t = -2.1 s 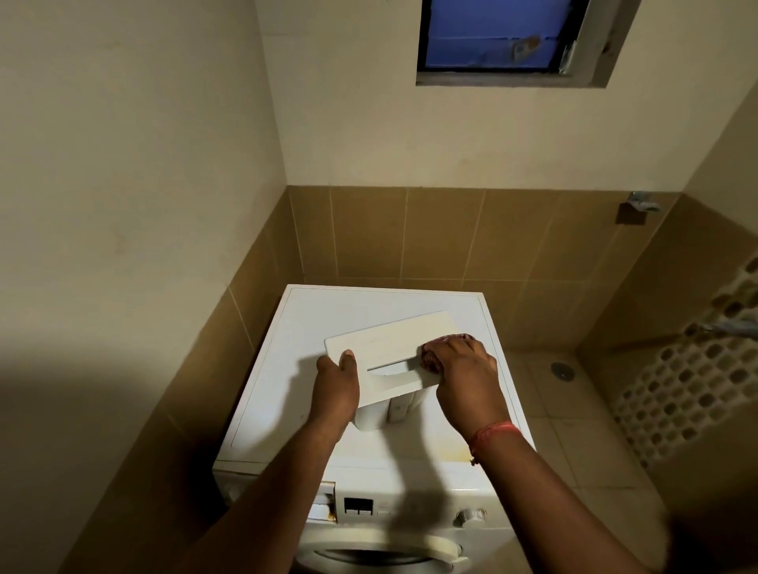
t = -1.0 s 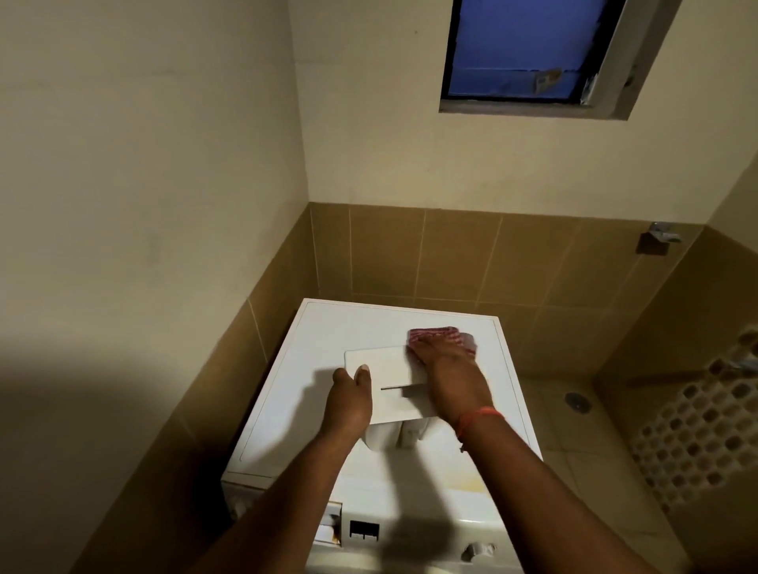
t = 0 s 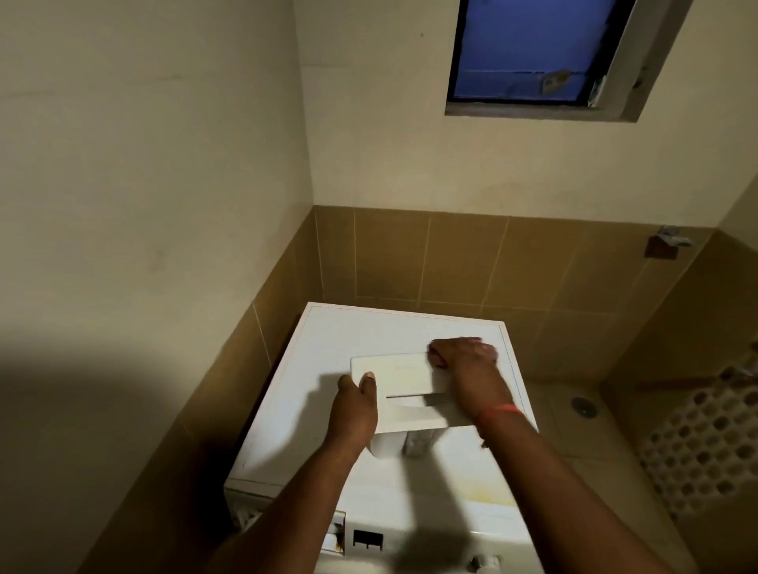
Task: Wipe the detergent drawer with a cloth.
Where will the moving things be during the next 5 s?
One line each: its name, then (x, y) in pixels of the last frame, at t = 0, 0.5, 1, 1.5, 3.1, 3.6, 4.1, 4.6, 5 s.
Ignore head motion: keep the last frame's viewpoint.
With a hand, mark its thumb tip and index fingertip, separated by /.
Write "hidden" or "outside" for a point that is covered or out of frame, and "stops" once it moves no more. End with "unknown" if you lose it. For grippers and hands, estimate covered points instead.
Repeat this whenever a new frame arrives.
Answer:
white plastic detergent drawer: (409, 398) (418, 396) (412, 392) (413, 389) (413, 382) (427, 374) (439, 368) (387, 390) (451, 373)
red checked cloth: (456, 349) (484, 399) (429, 407) (419, 406) (419, 405) (384, 397) (373, 390) (412, 347) (389, 350)
left hand: (366, 373)/(357, 382) (367, 372)/(362, 384) (369, 373)/(359, 381) (373, 373)/(368, 384) (406, 407)/(405, 401) unknown
right hand: (441, 378)/(432, 369) (505, 457)/(465, 414) (449, 439)/(429, 428) (435, 444)/(424, 434) (439, 425)/(415, 396) (391, 447)/(357, 424) (383, 401)/(361, 386) (405, 380)/(392, 349) (383, 388)/(369, 358)

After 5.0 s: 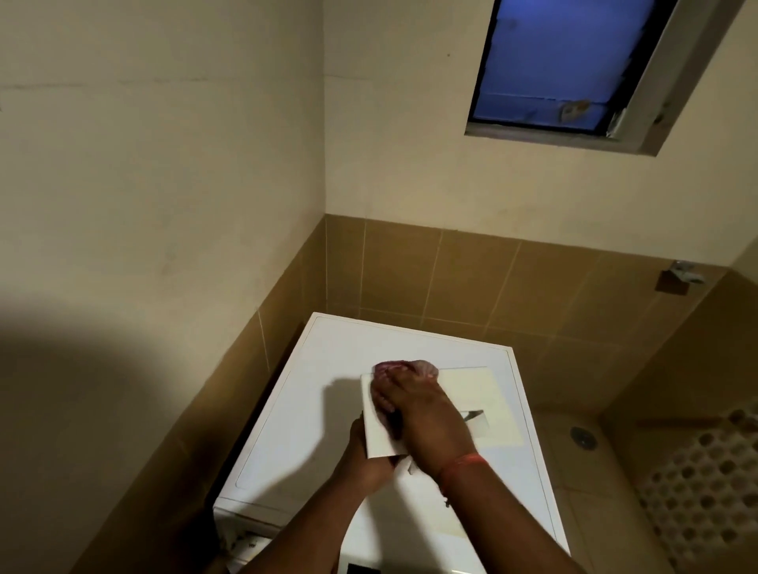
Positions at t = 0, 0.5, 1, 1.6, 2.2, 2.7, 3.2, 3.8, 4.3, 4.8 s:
white plastic detergent drawer: (462, 402) (458, 406) (458, 405) (429, 416) (427, 416) (428, 404) (427, 395) (421, 413) (446, 399) (433, 408)
red checked cloth: (400, 374) (394, 373) (408, 377) (477, 377) (480, 428) (431, 428) (416, 430) (451, 421) (373, 366) (494, 372)
left hand: (403, 439)/(403, 427) (406, 433)/(408, 427) (404, 428)/(407, 426) (412, 442)/(400, 433) (413, 448)/(403, 429) (408, 430)/(412, 429) (403, 445)/(398, 425) (416, 448)/(405, 433) (389, 422)/(397, 417) (415, 433)/(413, 424)
right hand: (392, 414)/(378, 381) (389, 402)/(372, 376) (402, 412)/(383, 391) (489, 398)/(466, 378) (461, 475)/(440, 450) (434, 461)/(408, 451) (418, 458)/(397, 444) (457, 435)/(445, 408) (380, 379)/(358, 370) (493, 371)/(486, 375)

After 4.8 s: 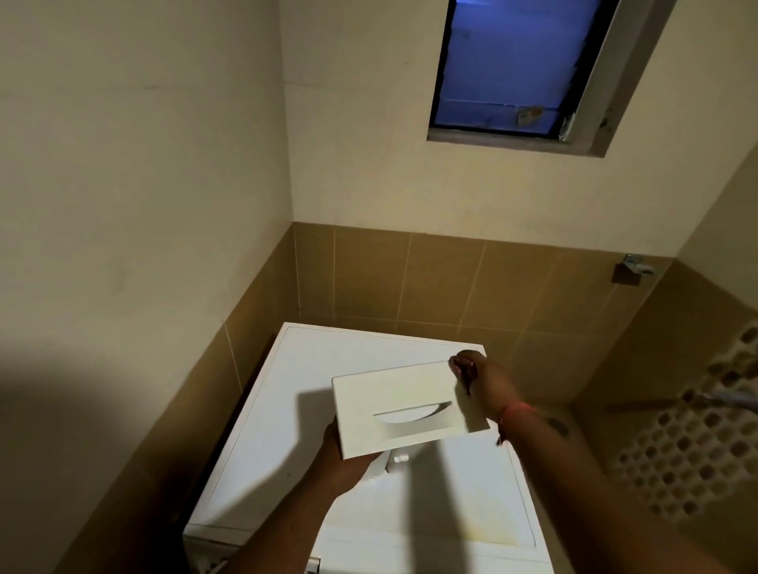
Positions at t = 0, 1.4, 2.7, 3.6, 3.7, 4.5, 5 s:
white plastic detergent drawer: (405, 412) (398, 421) (409, 467) (398, 470) (396, 467) (406, 457) (409, 466)
red checked cloth: (463, 372) (460, 422) (472, 440) (425, 488) (425, 484) (410, 490) (435, 494)
left hand: (389, 439)/(386, 429) (363, 400)/(346, 392) (353, 503)/(361, 512) (383, 452)/(365, 440) (382, 460)/(369, 444) (370, 459)/(365, 408) (371, 462)/(368, 403)
right hand: (463, 370)/(456, 375) (459, 422)/(447, 411) (477, 459)/(482, 429) (434, 466)/(430, 466) (438, 467)/(433, 465) (417, 499)/(424, 465) (443, 505)/(448, 480)

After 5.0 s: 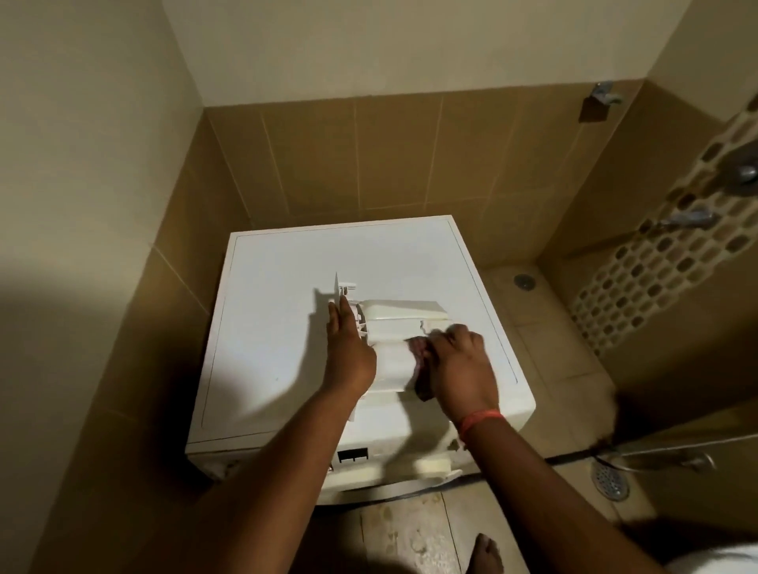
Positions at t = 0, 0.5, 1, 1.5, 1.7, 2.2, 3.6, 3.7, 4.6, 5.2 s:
white plastic detergent drawer: (393, 346) (397, 345) (397, 348) (396, 348) (403, 321) (406, 324) (404, 332) (406, 334) (388, 336) (383, 315)
red checked cloth: (423, 365) (442, 361) (434, 362) (435, 363) (382, 345) (384, 346) (390, 382) (412, 381) (413, 348) (392, 327)
right hand: (432, 372)/(434, 350) (447, 351)/(438, 342) (437, 348)/(432, 341) (439, 348)/(437, 341) (381, 357)/(379, 349) (384, 364)/(378, 355) (396, 371)/(411, 373) (421, 371)/(436, 372) (431, 344)/(422, 325) (395, 332)/(392, 328)

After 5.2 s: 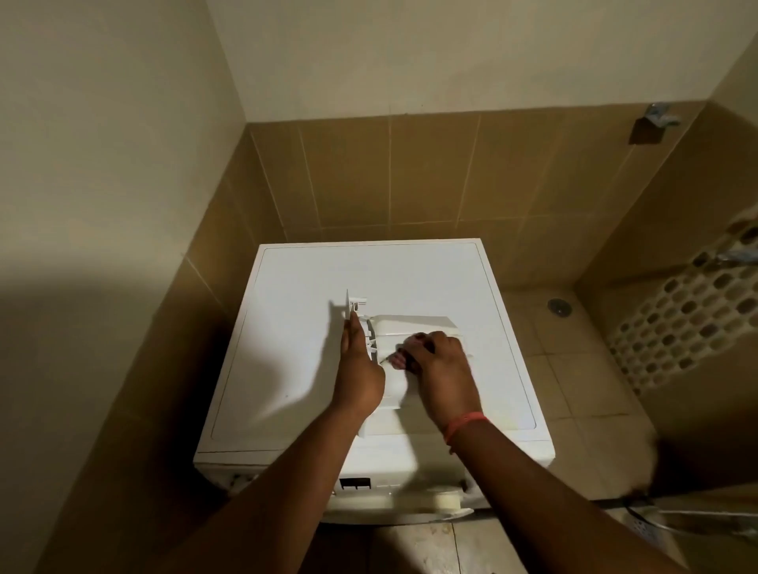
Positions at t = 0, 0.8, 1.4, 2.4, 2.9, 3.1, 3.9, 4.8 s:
white plastic detergent drawer: (396, 343) (410, 355) (412, 358) (414, 356) (418, 359) (409, 367) (404, 371) (405, 374)
red checked cloth: (404, 356) (439, 327) (423, 313) (442, 326) (443, 333) (397, 297) (362, 294) (368, 307)
left hand: (364, 367)/(350, 311) (362, 370)/(354, 307) (364, 369)/(354, 306) (365, 367)/(357, 305) (366, 368)/(356, 306) (370, 363)/(353, 312) (374, 365)/(371, 311) (370, 364)/(371, 312)
right hand: (406, 362)/(404, 357) (446, 334)/(440, 326) (422, 316)/(424, 318) (446, 337)/(434, 321) (447, 340)/(441, 334) (396, 291)/(392, 294) (368, 292)/(367, 291) (375, 301)/(370, 298)

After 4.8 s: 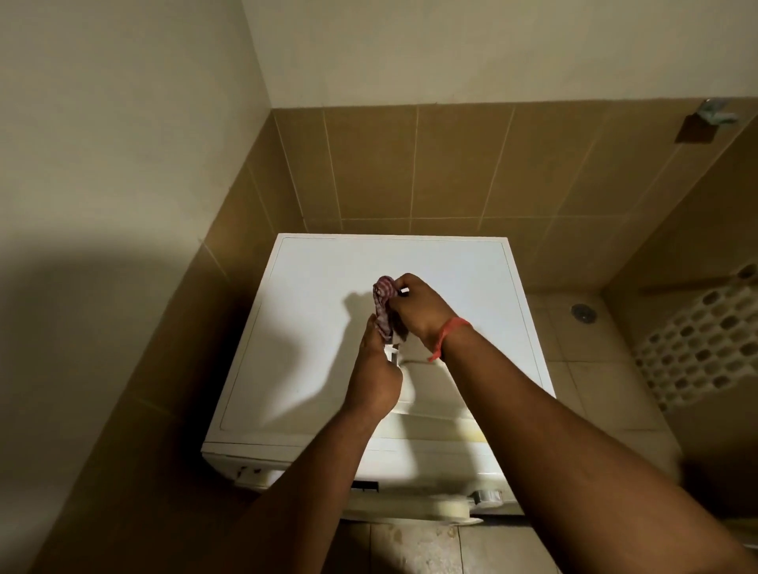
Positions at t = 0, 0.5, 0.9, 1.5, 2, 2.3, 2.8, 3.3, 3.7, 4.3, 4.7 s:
white plastic detergent drawer: (422, 379) (419, 377) (417, 382) (443, 365) (438, 358) (430, 368) (430, 368) (427, 369) (427, 369) (428, 367) (451, 365)
red checked cloth: (386, 305) (388, 315) (388, 315) (379, 355) (382, 369) (384, 402) (392, 416) (386, 447) (381, 441) (405, 440) (384, 344)
left hand: (385, 365)/(388, 311) (385, 360)/(387, 315) (384, 360)/(390, 311) (364, 313)/(389, 324) (373, 328)/(391, 318) (375, 329)/(397, 318) (376, 327)/(391, 309) (377, 324)/(385, 306) (375, 323)/(372, 306) (376, 321)/(380, 304) (371, 324)/(355, 308)
right hand: (394, 299)/(388, 296) (394, 303)/(389, 305) (393, 309)/(391, 308) (389, 347)/(378, 341) (391, 372)/(375, 367) (393, 403)/(373, 385) (397, 423)/(379, 401) (395, 430)/(389, 429) (397, 437)/(392, 441) (407, 418)/(398, 420) (387, 352)/(379, 339)

